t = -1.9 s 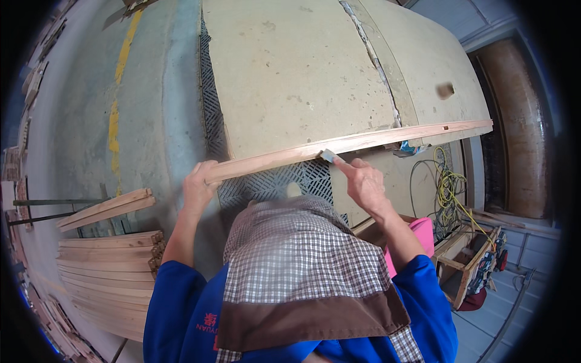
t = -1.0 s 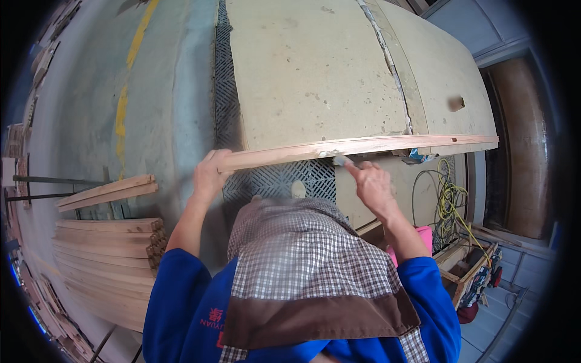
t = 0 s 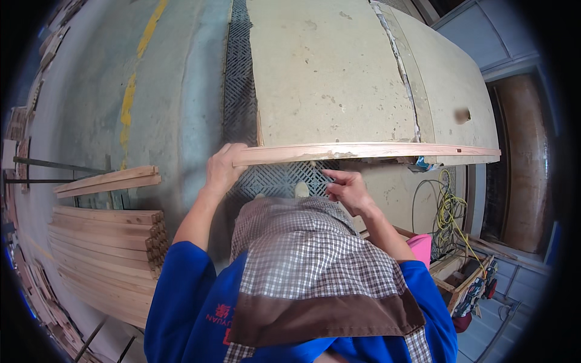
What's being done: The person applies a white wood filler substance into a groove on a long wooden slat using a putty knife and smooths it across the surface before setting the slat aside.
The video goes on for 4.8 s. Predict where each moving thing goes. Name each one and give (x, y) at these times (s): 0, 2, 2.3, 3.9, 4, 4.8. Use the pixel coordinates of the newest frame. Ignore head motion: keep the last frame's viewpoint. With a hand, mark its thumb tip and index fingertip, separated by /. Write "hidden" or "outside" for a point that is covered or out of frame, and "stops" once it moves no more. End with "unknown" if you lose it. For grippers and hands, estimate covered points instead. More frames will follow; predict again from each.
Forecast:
long wooden slat: (359, 150) (376, 150) (424, 149) (430, 155) (430, 154) (374, 146)
putty knife: (328, 172) (314, 181) (375, 186) (467, 127) (467, 127) hidden
left hand: (246, 165)/(245, 147) (246, 162)/(245, 146) (241, 167)/(241, 146) (344, 160)/(334, 157) (343, 159)/(332, 155) (319, 150)/(313, 123)
right hand: (329, 186)/(324, 172) (313, 189)/(310, 177) (374, 201)/(373, 188) (458, 166)/(459, 145) (459, 165)/(459, 144) (461, 155)/(460, 143)

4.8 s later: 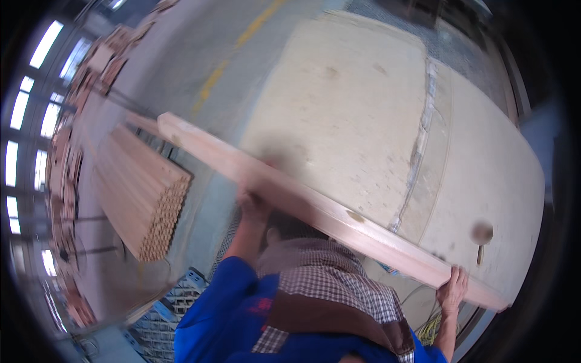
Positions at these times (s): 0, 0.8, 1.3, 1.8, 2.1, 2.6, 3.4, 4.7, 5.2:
long wooden slat: (313, 211) (170, 167) (159, 163) (144, 175) (125, 184) (111, 190) (110, 204) (127, 189) hidden
left hand: (242, 184)/(260, 164) (195, 192)/(202, 180) (170, 170)/(178, 167) (154, 178)/(159, 176) (132, 188)/(135, 184) (133, 195)/(141, 192) (140, 231)/(144, 230) (166, 257)/(169, 258) (171, 236)/(173, 239)
right hand: (450, 280)/(456, 266) (233, 223)/(243, 209) (216, 185)/(222, 173) (174, 181)/(175, 164) (144, 188)/(144, 174) (119, 198)/(121, 184) (128, 224)/(125, 207) (145, 213)/(145, 202) (193, 164)/(199, 150)

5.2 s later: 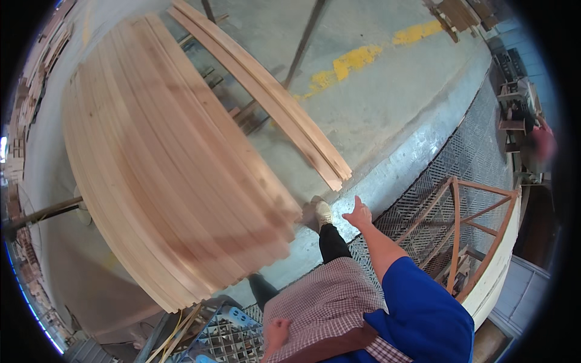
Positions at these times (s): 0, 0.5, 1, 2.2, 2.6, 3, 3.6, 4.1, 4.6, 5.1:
long wooden slat: (268, 82) (268, 82) (269, 76) (399, 310) (443, 354) (466, 352) (463, 342) (469, 345) (472, 350) (472, 350)
putty knife: hidden hidden hidden (463, 338) (463, 338) (463, 338) (463, 338) (463, 338) (463, 333) (453, 352)
left hand: (286, 322)/(285, 323) (310, 319)/(306, 320) (308, 299)/(302, 299) (362, 269)/(365, 268) (422, 323)/(422, 319) (455, 325)/(454, 320) (464, 317)/(460, 314) (470, 353)/(469, 349) unknown
right hand: (341, 216)/(356, 195) (330, 179)/(343, 154) (340, 184)/(346, 173) outside outside outside outside (441, 355)/(447, 350) (458, 333)/(460, 332) (448, 349)/(447, 349)

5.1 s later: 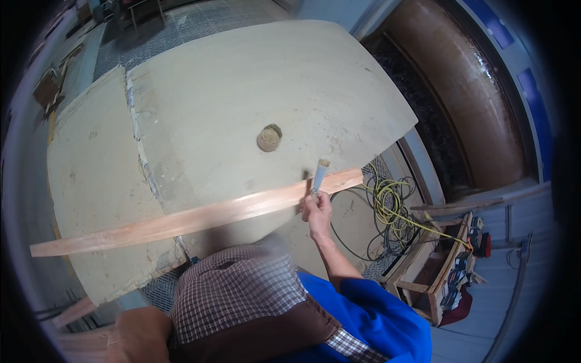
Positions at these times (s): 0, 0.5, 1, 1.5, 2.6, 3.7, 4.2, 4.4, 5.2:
long wooden slat: (204, 218) (202, 205) (207, 210) (209, 209) (215, 213) (209, 216) (205, 217) (203, 218) (199, 220)
putty knife: (318, 181) (307, 174) (344, 182) (341, 182) (351, 189) (342, 187) (325, 185) (324, 189) (322, 189)
right hand: (308, 193)/(309, 192) (302, 187)/(299, 181) (344, 203)/(345, 187) (344, 194)/(341, 181) (354, 200)/(353, 193) (357, 193)/(349, 191) (335, 195)/(331, 191) (334, 195)/(334, 195) (336, 194)/(335, 196)

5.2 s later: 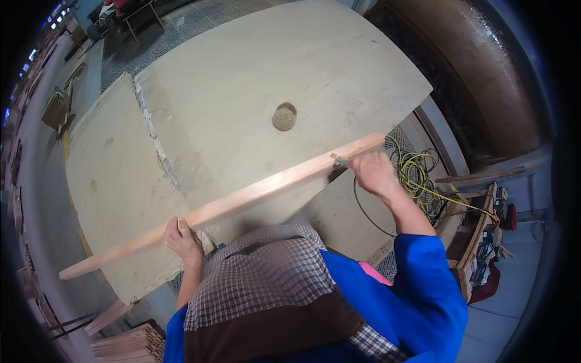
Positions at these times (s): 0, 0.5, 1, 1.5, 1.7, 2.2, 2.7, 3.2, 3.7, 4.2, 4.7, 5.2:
long wooden slat: (224, 206) (221, 203) (220, 203) (214, 206) (213, 206) (210, 206) (207, 206) (208, 203) (210, 202) (214, 201) stops
putty knife: (345, 162) (307, 180) (302, 177) (311, 175) (288, 185) (284, 183) (282, 183) (281, 184) (274, 185) (304, 181) (329, 168) (311, 174)
left hand: (185, 226)/(182, 217) (185, 224)/(181, 211) (185, 223)/(181, 209) (187, 223)/(183, 211) (188, 223)/(183, 209) (187, 222)/(183, 207) (184, 220)/(182, 204) (183, 219)/(182, 201) (183, 220)/(182, 202) (183, 220)/(182, 202) stops
right hand: (359, 166)/(359, 169) (329, 196)/(313, 182) (325, 193)/(308, 179) (324, 184)/(316, 177) (315, 196)/(295, 187) (307, 194)/(291, 183) (297, 204)/(283, 186) (295, 206)/(282, 187) (287, 202)/(277, 185) (317, 194)/(308, 179) (341, 186)/(332, 169) (332, 184)/(320, 176)

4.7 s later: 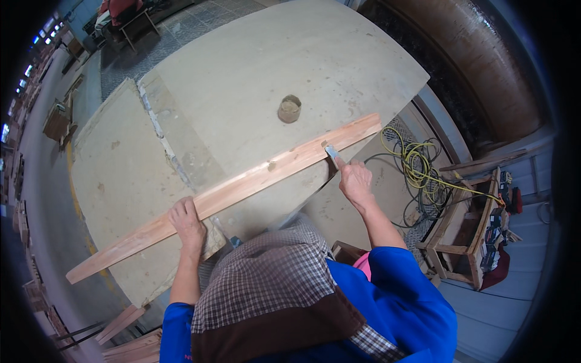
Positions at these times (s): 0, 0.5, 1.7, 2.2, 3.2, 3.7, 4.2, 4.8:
long wooden slat: (227, 192) (225, 196) (223, 191) (221, 191) (233, 174) (246, 188) (240, 191) (237, 194)
putty knife: (334, 155) (318, 160) (301, 178) (296, 173) (335, 192) (322, 200) (312, 165) (304, 156)
left hand: (192, 216)/(191, 199) (194, 217)/(191, 202) (191, 213)/(194, 193) (194, 213)/(195, 194) (199, 211)/(190, 190) (201, 220)/(197, 205) (213, 219)/(199, 207) (214, 220)/(201, 208)
right hand: (347, 172)/(337, 156) (339, 168)/(327, 162) (318, 196)/(305, 178) (309, 179)/(305, 174) (341, 210)/(335, 192) (329, 216)/(322, 198) (330, 182)/(316, 165) (324, 158)/(311, 154)

